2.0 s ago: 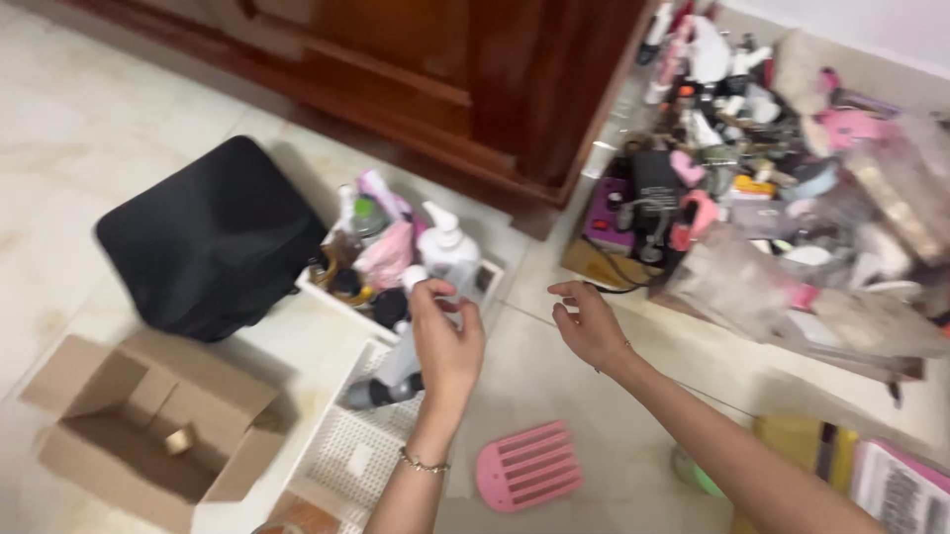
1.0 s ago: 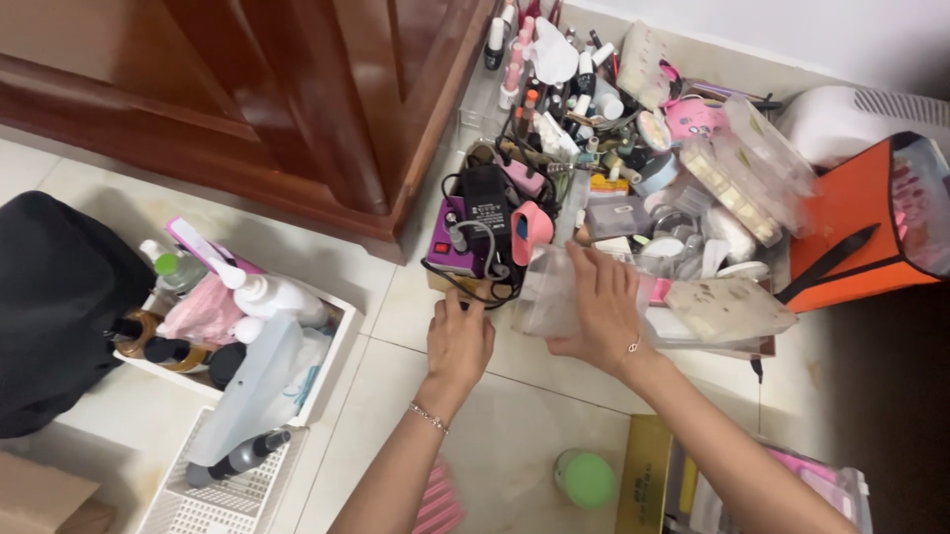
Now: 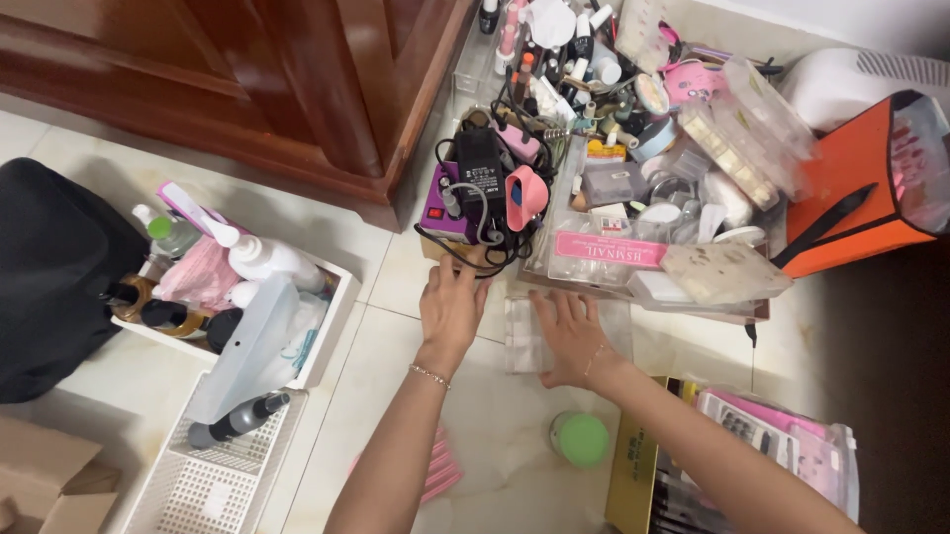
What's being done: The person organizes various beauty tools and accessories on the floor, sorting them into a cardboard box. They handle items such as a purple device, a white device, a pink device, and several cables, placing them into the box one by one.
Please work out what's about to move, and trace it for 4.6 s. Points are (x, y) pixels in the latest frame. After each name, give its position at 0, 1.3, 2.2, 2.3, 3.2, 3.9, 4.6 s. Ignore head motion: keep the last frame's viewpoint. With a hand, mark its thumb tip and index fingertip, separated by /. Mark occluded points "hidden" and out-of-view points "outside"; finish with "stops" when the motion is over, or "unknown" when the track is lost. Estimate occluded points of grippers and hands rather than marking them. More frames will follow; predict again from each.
small cardboard box of nail drills: (472, 242) (441, 285) (434, 303) (434, 303) (434, 303) (434, 303) (425, 287)
coral pink holder: (525, 196) (471, 285) (585, 337) (589, 337) (600, 356) stops
black power adapter: (479, 169) (430, 255) (415, 273) (415, 273) (416, 282) (518, 256) (508, 340)
purple nail drill control unit: (448, 205) (391, 283) (364, 312) stops
gray coiled cord with handpiece: (475, 208) (410, 297) (384, 335) stops
pink nail drill unit: (518, 142) (476, 221) (463, 246) stops
left hand: (487, 282)/(478, 247) (434, 347)/(419, 339) (513, 440)/(501, 391) (531, 425)/(521, 375) (421, 326)/(395, 280) (375, 315)/(338, 283) (395, 363)/(359, 296)
right hand: (549, 383)/(535, 294) (506, 282)/(528, 243) (578, 352)/(587, 321) (585, 354)/(593, 322) (476, 320)/(467, 270) (488, 303)/(483, 241) (501, 388)/(513, 329)

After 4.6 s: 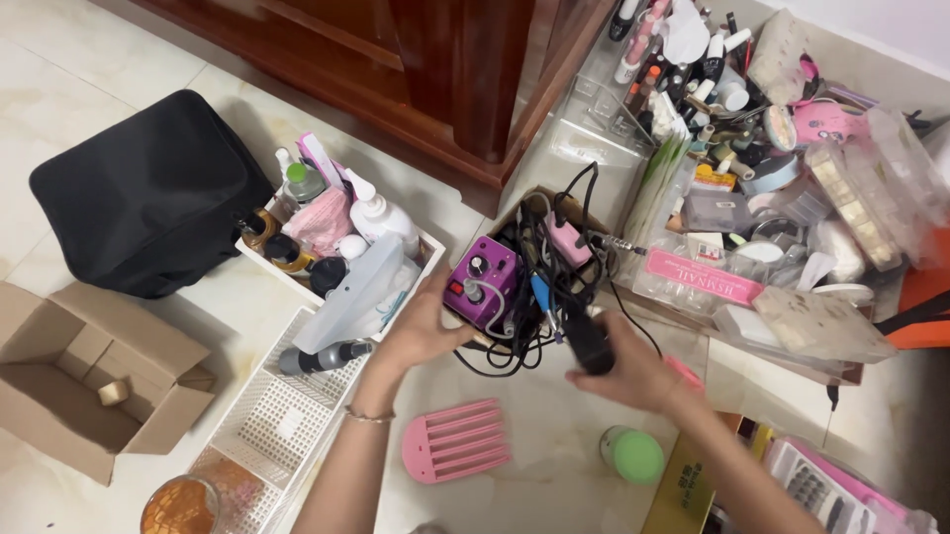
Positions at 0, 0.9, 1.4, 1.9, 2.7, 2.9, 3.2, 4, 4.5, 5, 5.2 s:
small cardboard box of nail drills: (528, 270) (503, 276) stops
black power adapter: (586, 338) (532, 373) stops
purple nail drill control unit: (482, 282) (484, 274) (485, 263) (471, 258) (407, 233) (380, 263) (322, 297) (340, 367) (388, 370) (411, 373) (409, 390)
gray coiled cord with handpiece: (496, 306) (496, 306) (496, 306) (489, 300) (470, 290) (461, 299) (454, 296) (451, 315) (430, 340) (457, 303) (475, 303)
left hand: (476, 335)/(452, 266) (500, 310)/(457, 274) (501, 306)/(458, 258) (491, 298)/(446, 248) (444, 276)/(386, 207) (427, 289)/(366, 227) (390, 290)/(315, 241) (337, 301)/(300, 298) (346, 310)/(363, 323) (359, 309)/(387, 329) (377, 310)/(383, 314)
right hand: (569, 383)/(590, 330) (565, 406)/(587, 334) (538, 297)/(564, 230) (531, 284)/(549, 239) (533, 273)/(544, 226) (511, 282)/(526, 235) (515, 284)/(542, 240) (485, 306)/(485, 290) (503, 333)/(498, 302) (532, 281)/(524, 263) (544, 283)/(533, 263)

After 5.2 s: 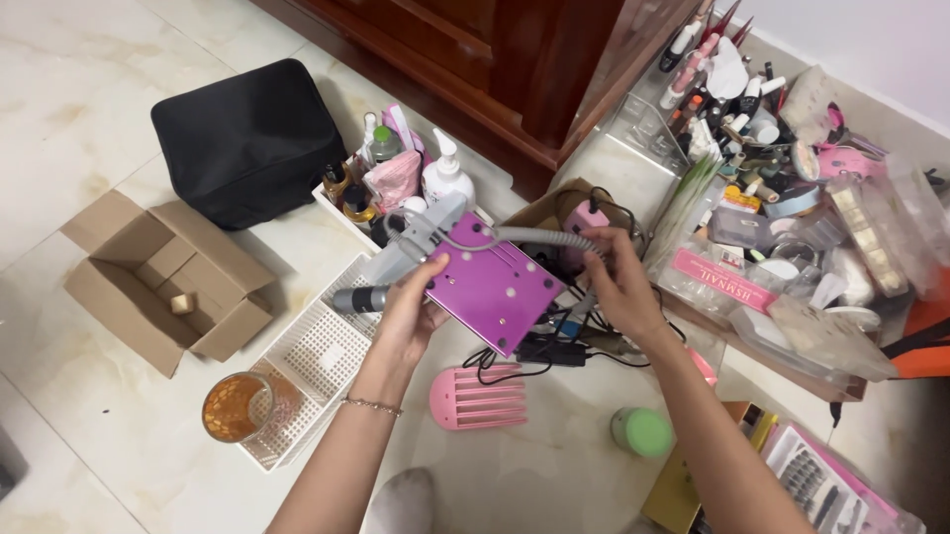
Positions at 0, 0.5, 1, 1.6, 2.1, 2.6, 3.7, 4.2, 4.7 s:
purple nail drill control unit: (493, 285) (480, 304) (483, 314) (507, 330) (513, 334) (503, 317) (414, 330) (384, 343) (426, 347)
gray coiled cord with handpiece: (546, 236) (556, 264) (517, 330) (538, 376) (538, 378) (542, 352) (520, 348) (516, 329) (528, 327)
black power cord: (496, 363) (496, 363) (496, 363) (496, 363) (496, 363) (496, 363) (496, 363) (453, 376) hidden
left hand: (449, 248)/(444, 262) (482, 319)/(441, 266) (506, 354)/(466, 291) (524, 368)/(516, 307) (525, 373)/(526, 311) (501, 349)/(487, 297) (416, 348)/(368, 315) (334, 349)/(339, 351) (375, 361)/(392, 361)
right hand: (591, 253)/(584, 234) (582, 268)/(581, 248) (482, 361)/(483, 292) (529, 357)/(534, 350) (537, 365)/(545, 349) (576, 346)/(585, 323) (532, 368)/(528, 354) (452, 385)/(445, 372) (446, 387)/(471, 351)

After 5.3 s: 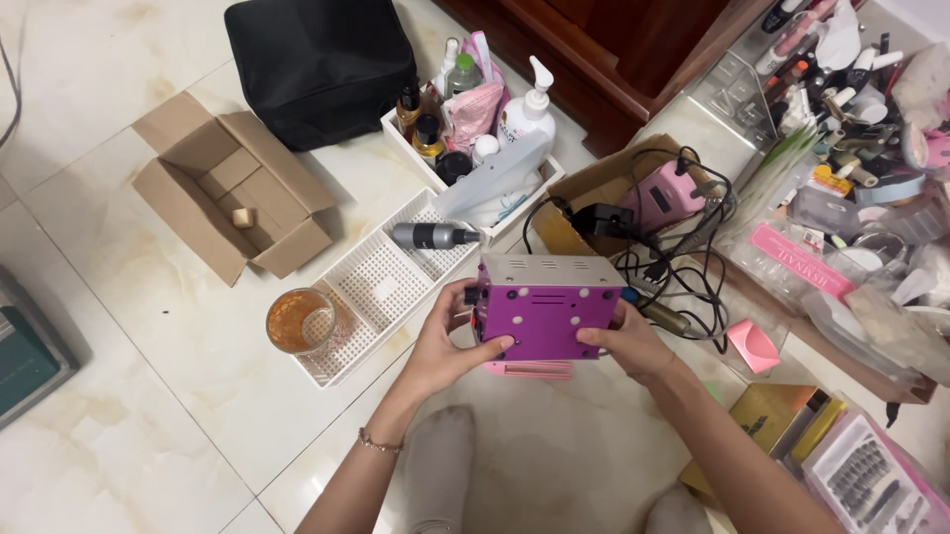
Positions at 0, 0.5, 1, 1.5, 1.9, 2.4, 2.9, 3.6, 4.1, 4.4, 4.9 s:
purple nail drill control unit: (548, 307) (513, 311) (457, 317) (443, 313) (448, 311) (456, 327) stops
gray coiled cord with handpiece: (576, 293) (561, 304) (553, 298) (555, 302) (560, 297) (598, 282) (603, 269) (624, 278) stops
black power cord: hidden hidden (514, 295) (514, 295) (514, 295) (503, 294) (564, 252) (550, 270) (528, 250) (528, 250) (595, 248)
left hand: (513, 348)/(480, 280) (506, 350)/(502, 267) (463, 352)/(444, 289) (456, 347)/(426, 304) (457, 346)/(430, 307) (563, 296)/(558, 267) (518, 266)/(516, 280) (498, 276)/(505, 285) (598, 276)/(594, 286) (585, 271)/(585, 285) (521, 246)/(512, 263)
right hand: (571, 339)/(579, 305) (517, 351)/(542, 294) (548, 299)/(550, 270) (566, 301)/(557, 282) (573, 304)/(575, 281) (601, 317)/(606, 305) (640, 327)/(636, 304) (608, 274)/(603, 270) (606, 272)/(633, 261) (579, 286)/(613, 265) (686, 246)/(684, 238)

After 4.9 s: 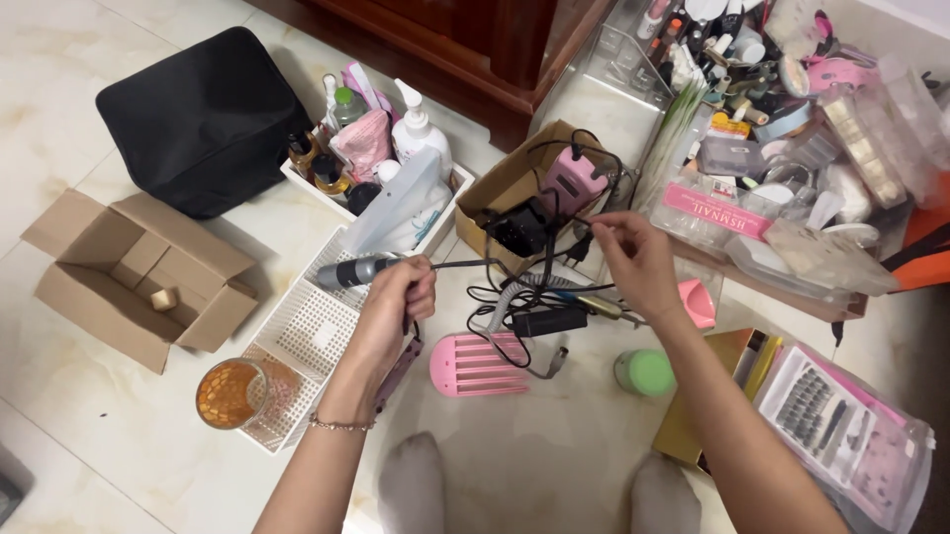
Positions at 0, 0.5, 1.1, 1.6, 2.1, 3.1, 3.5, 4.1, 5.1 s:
black power adapter: (549, 317) (549, 317) (549, 317) (549, 317) (561, 328) (546, 353) (546, 353) (546, 353) (573, 330)
gray coiled cord with handpiece: (520, 289) (520, 289) (522, 273) (536, 270) (550, 266) (549, 268) (547, 276) (505, 299) (645, 246)
black power cord: (472, 264) (471, 275) (429, 280) (450, 195) (433, 206) (476, 200) (449, 202) (438, 213) (424, 222)
left hand: (427, 269)/(421, 288) (430, 270)/(421, 289) (369, 276)/(366, 297) (520, 287)/(518, 271) (460, 230)/(502, 239) (480, 239)/(515, 239) (438, 271)/(477, 266) (430, 272)/(464, 274) (385, 285)/(423, 273)
right hand: (594, 228)/(591, 220) (516, 303)/(511, 295) (530, 287)/(528, 275) (516, 285)/(515, 282) (565, 267)/(550, 236) (561, 260)/(558, 270) (560, 283)/(560, 256) (528, 288)/(528, 294) (677, 217)/(673, 209)

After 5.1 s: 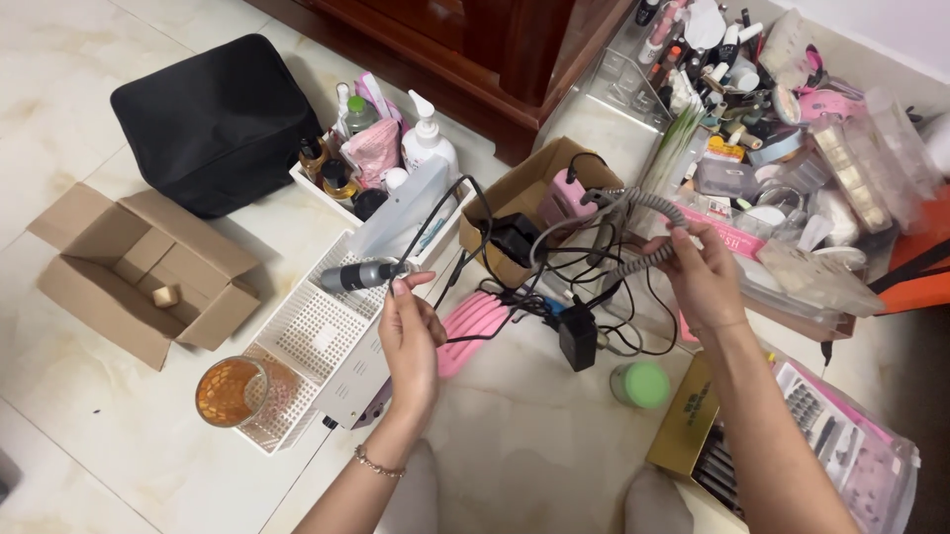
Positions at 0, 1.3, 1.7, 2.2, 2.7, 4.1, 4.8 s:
black power adapter: (577, 337) (546, 358) stops
gray coiled cord with handpiece: (647, 258) (594, 279) (615, 308) (585, 316) (541, 327) stops
black power cord: (442, 223) (484, 260) (454, 224) (412, 270) (423, 265) (470, 344) (401, 405)
left hand: (394, 287)/(431, 277) (477, 269)/(534, 303) (426, 262)/(507, 290) (402, 313)/(420, 259) (406, 328)/(380, 260) (401, 288)/(418, 266) (372, 331)/(393, 329)
right hand: (678, 232)/(673, 224) (597, 267)/(572, 244) (647, 261)/(640, 250) (529, 295)/(527, 254) (520, 241)/(504, 219) (552, 375)/(538, 378) (436, 444)/(428, 427)

